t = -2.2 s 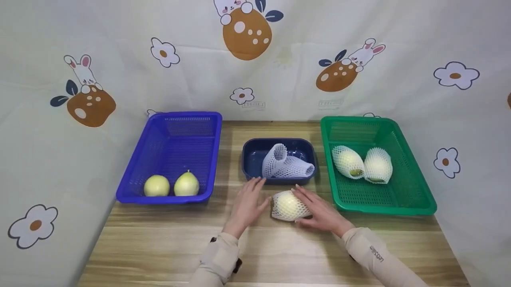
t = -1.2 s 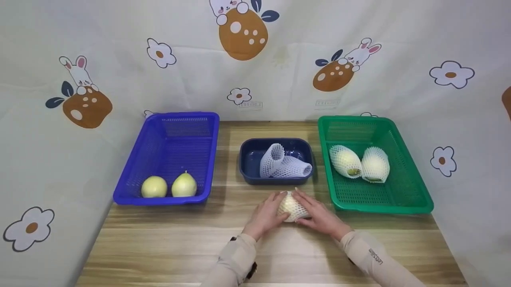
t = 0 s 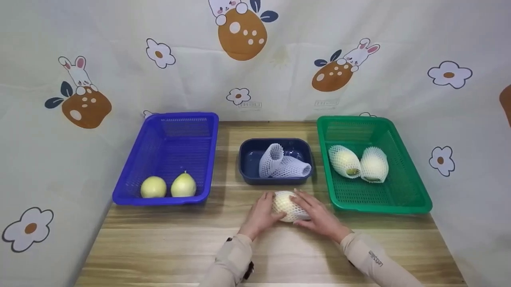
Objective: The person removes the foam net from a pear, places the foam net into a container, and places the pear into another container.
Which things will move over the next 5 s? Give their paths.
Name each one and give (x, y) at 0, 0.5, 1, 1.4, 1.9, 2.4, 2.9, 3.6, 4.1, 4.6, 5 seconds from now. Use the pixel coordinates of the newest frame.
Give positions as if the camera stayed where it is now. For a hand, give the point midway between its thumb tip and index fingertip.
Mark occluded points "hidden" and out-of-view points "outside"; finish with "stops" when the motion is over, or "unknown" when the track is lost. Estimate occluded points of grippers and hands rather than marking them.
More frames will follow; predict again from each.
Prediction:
yellow pear: (287, 205) (284, 205) (286, 207) (286, 207) (284, 208) (270, 199) (245, 184) (193, 174) (193, 175) (194, 174) (196, 171)
white foam net: (290, 206) (288, 207) (290, 209) (290, 208) (291, 209) (287, 203) (287, 180) (291, 145) (286, 141) (283, 148) (285, 151)
left hand: (278, 206) (269, 202) (276, 205) (279, 206) (280, 208) (268, 201) (242, 185) (190, 175) (190, 176) (192, 174) (194, 170)
right hand: (290, 212) (292, 212) (291, 212) (290, 210) (292, 211) (294, 203) (295, 185) (297, 155) (290, 152) (282, 158) (280, 162)

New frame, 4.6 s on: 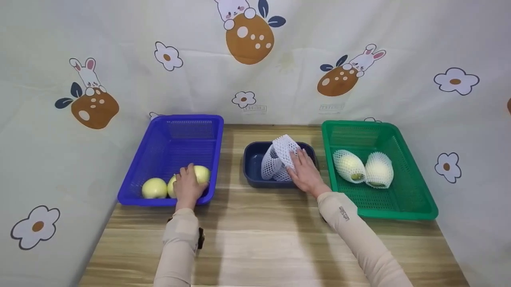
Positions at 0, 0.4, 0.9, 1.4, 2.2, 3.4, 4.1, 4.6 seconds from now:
white foam net: (287, 151) (290, 155) (294, 161) (295, 162) (295, 157) stops
left hand: (196, 176) (198, 172) (201, 171) (200, 171) (205, 158) (218, 184) (218, 184) unknown
right hand: (286, 162) (284, 166) (280, 176) (281, 177) (304, 160) (341, 159) (338, 169) (339, 170)

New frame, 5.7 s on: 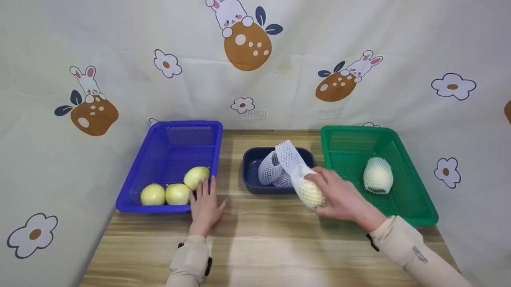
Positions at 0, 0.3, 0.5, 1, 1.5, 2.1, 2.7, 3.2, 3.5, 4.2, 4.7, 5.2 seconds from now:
yellow pear: (311, 190) (293, 219) (291, 223) (289, 224) (288, 221) (288, 220) (288, 220) (288, 220) (286, 221) (285, 221) (278, 212) (261, 204)
white foam net: (307, 187) (290, 216) (288, 220) (286, 221) (287, 221) (289, 219) (291, 220) (291, 221) (287, 221) (291, 222) (289, 215) (293, 198)
left hand: (217, 190) (217, 191) (218, 190) (245, 191) (270, 210) (280, 218) (281, 218) (282, 218) (275, 214) (279, 221) (274, 213) (260, 203)
right hand: (308, 195) (292, 224) (289, 228) (287, 229) (289, 228) (292, 225) (293, 225) (288, 229) (289, 228) (291, 227) (296, 218) (303, 202)

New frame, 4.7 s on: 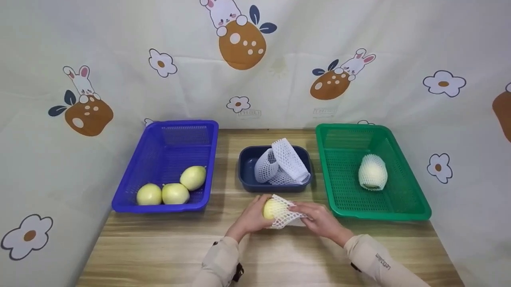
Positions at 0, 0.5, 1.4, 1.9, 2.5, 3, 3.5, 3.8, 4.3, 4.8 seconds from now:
yellow pear: (275, 210) (257, 201) (194, 178) (192, 183) (193, 180) stops
white foam net: (285, 212) (290, 195) (281, 143) (285, 149) (284, 158) (285, 162) (286, 162) (285, 159) (286, 154) (286, 154)
left hand: (271, 211) (257, 201) (193, 180) (190, 184) (191, 180) (193, 175) (195, 177) (195, 176) (201, 166) (218, 179)
right hand: (292, 215) (299, 199) (276, 167) (276, 167) (272, 178) (273, 184) (273, 184) (274, 181) (295, 160) (351, 146)

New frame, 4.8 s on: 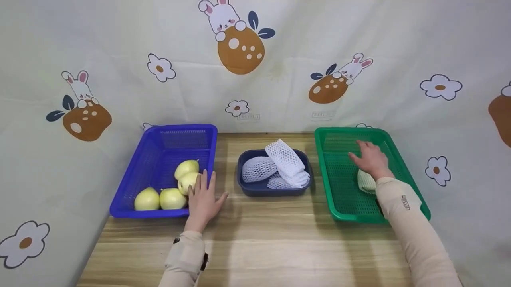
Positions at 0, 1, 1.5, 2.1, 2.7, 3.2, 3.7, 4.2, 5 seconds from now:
yellow pear: (367, 181) (367, 175) (365, 176) (353, 177) (345, 150) (291, 201) (284, 220) stops
white foam net: (366, 181) (365, 174) (363, 174) (351, 175) (343, 151) (288, 198) (281, 218) stops
right hand: (349, 150) (360, 169) (362, 175) (353, 181) (340, 151) (286, 202) (281, 225) (283, 226) (288, 227)

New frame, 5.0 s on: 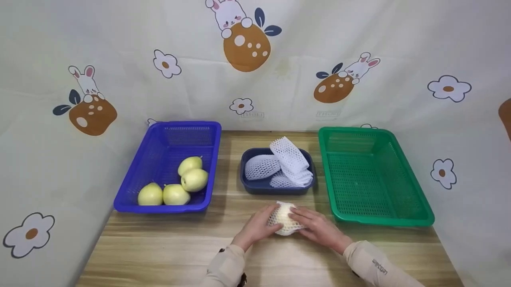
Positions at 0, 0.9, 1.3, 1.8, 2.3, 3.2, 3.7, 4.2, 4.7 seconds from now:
yellow pear: (286, 218) (287, 219) (285, 220) (285, 221) (286, 221) (269, 212) (234, 191) (186, 176) (172, 178)
white foam net: (286, 218) (288, 220) (287, 221) (289, 222) (291, 222) (289, 216) (292, 185) (289, 157) (281, 140)
left hand: (278, 216) (272, 214) (276, 220) (279, 220) (281, 221) (269, 214) (234, 191) (185, 177) (170, 178)
right hand: (290, 225) (290, 224) (286, 223) (287, 224) (289, 224) (295, 211) (301, 184) (299, 154) (290, 143)

